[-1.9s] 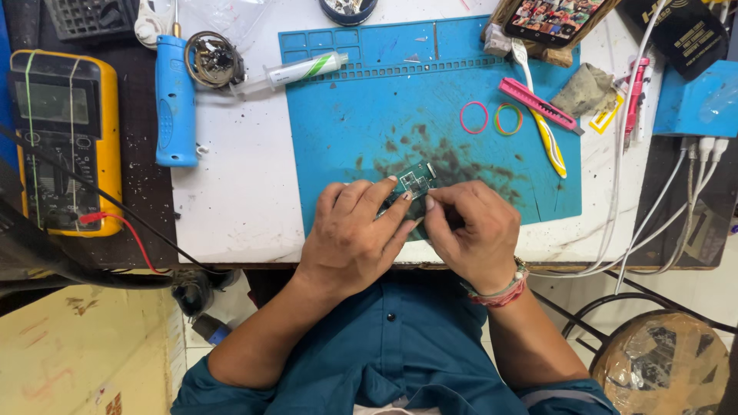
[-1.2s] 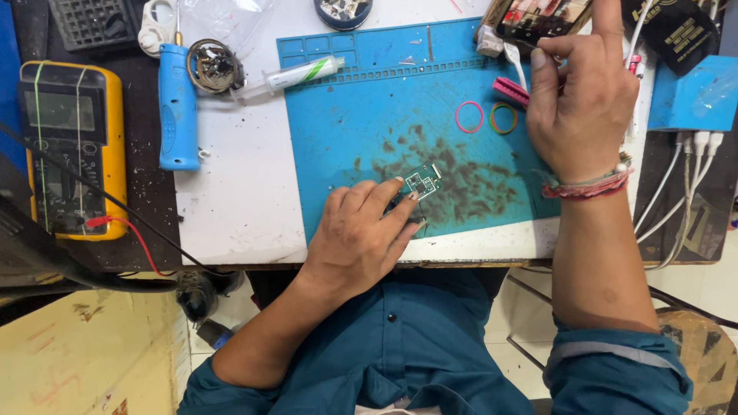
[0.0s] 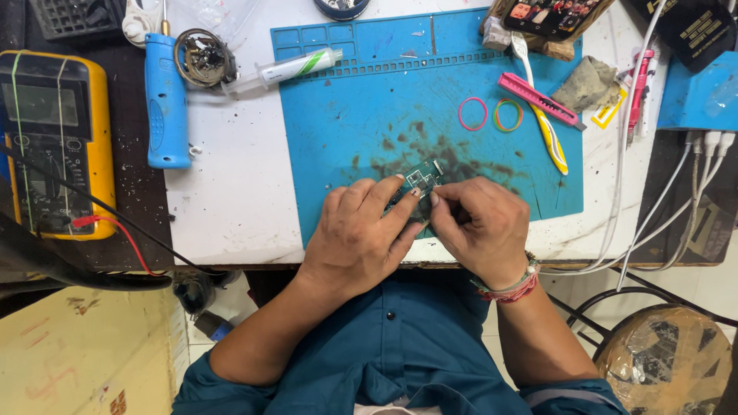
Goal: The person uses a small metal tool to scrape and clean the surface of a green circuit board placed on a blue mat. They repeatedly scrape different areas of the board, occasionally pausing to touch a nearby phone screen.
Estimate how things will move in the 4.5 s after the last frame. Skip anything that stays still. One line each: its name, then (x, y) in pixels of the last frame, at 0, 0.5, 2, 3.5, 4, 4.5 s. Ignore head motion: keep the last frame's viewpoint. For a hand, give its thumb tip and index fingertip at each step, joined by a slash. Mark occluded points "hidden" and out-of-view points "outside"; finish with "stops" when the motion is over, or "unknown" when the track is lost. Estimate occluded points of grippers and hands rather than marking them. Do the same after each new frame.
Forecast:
right hand: (435, 196)/(440, 193) (435, 196)/(441, 194) (439, 197)/(445, 198) (570, 52)/(577, 48) (441, 190)/(447, 190) (439, 196)/(442, 192)

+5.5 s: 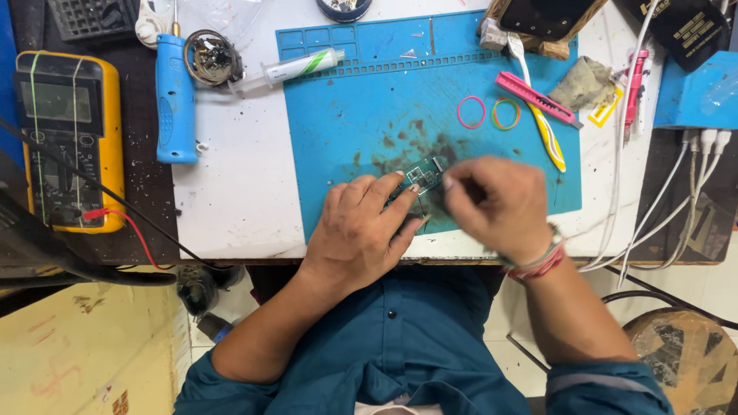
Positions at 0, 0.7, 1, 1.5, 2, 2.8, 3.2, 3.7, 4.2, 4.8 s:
right hand: (454, 180)/(456, 178) (440, 192)/(446, 191) (439, 192)/(445, 191) (440, 192)/(446, 191) (437, 195)/(443, 190) (587, 49)/(592, 48) (528, 103)/(533, 107) (434, 189)/(441, 189) stops

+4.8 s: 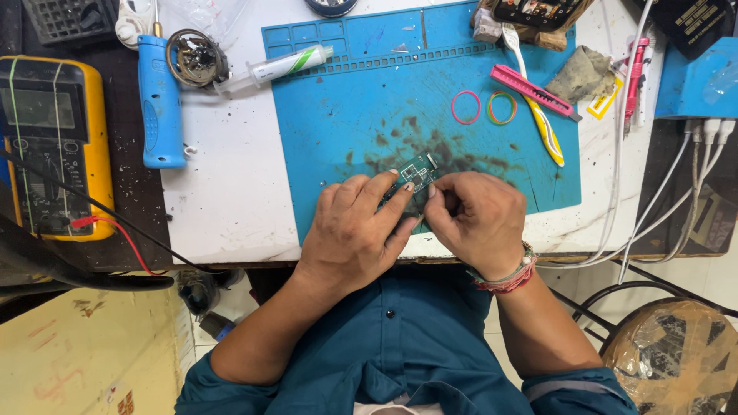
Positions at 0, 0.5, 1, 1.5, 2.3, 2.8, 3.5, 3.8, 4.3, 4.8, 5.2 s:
green circuit board: (415, 175) (415, 176) (415, 176) (415, 177) (406, 187) (406, 187) (411, 183) stops
small metal scraping tool: (429, 183) (432, 180) (435, 176) (438, 172) (431, 178) (431, 175) (433, 178) (432, 176) (430, 172) stops
left hand: (411, 222)/(406, 186) (412, 224)/(408, 186) (411, 223)/(407, 186) (421, 221)/(411, 179) outside outside (407, 217)/(412, 183) (403, 219)/(404, 183) (416, 220)/(405, 171) stops
right hand: (432, 189)/(439, 191) (563, 53)/(570, 51) (620, 21)/(616, 15) (444, 174)/(450, 176) (437, 180)/(444, 184) (436, 180)/(443, 184) (438, 180)/(447, 184) (482, 127)/(487, 126) (469, 151)/(472, 151) (434, 173)/(440, 173) (433, 174)/(440, 174)

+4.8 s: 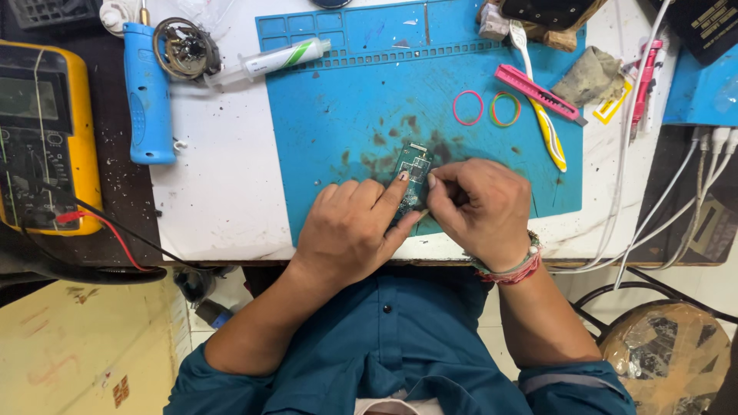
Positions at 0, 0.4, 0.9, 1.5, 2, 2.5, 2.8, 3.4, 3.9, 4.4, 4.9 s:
left hand: (415, 219)/(406, 176) (415, 219)/(406, 176) (415, 219)/(406, 175) (415, 219)/(406, 175) (415, 219)/(406, 177) (411, 221)/(406, 175) (392, 227)/(407, 178) (393, 214)/(402, 178) stops
right hand: (432, 177)/(439, 177) (431, 177)/(439, 178) (432, 172)/(439, 170) (432, 171)/(439, 169) (432, 170)/(438, 168) (438, 169)/(442, 167) (545, 65)/(553, 51) (503, 113)/(503, 113) (434, 188)/(442, 189) stops

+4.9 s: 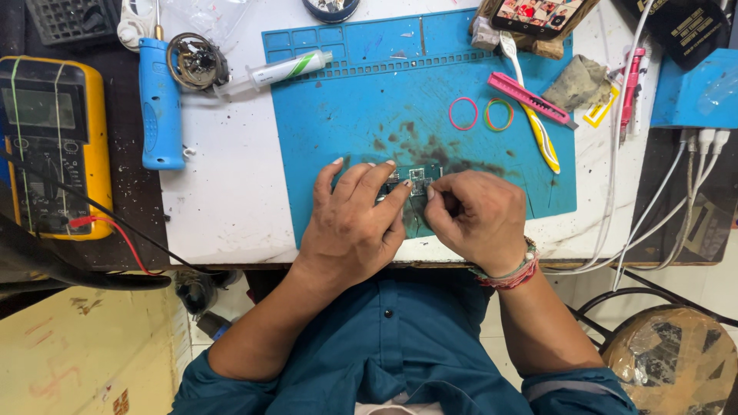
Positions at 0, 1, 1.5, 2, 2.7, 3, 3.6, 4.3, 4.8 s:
small metal scraping tool: (427, 184) (419, 188) (421, 193) (424, 191) (409, 208) (427, 197) (418, 190) stops
left hand: (397, 214)/(405, 184) (394, 209)/(392, 176) (417, 234)/(405, 172) (415, 223)/(404, 175) (402, 214)/(402, 201) (408, 217)/(396, 202) (413, 221)/(399, 155) (411, 221)/(405, 159) (409, 221)/(406, 162)
right hand: (432, 191)/(439, 191) (426, 194)/(430, 187) (426, 200)/(431, 198) (427, 199)/(435, 198) (418, 217)/(415, 206) (429, 200)/(433, 195) stops

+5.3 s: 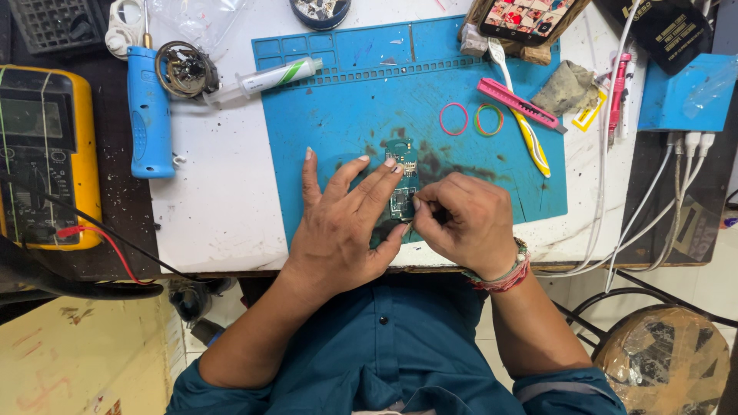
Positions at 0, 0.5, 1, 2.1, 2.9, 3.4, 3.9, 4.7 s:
right hand: (418, 204)/(424, 201) (418, 204)/(425, 203) (418, 203)/(425, 202) (513, 77)/(529, 72) (418, 196)/(421, 191) (416, 200)/(419, 195) (467, 136)/(476, 136) (464, 141)/(470, 138)

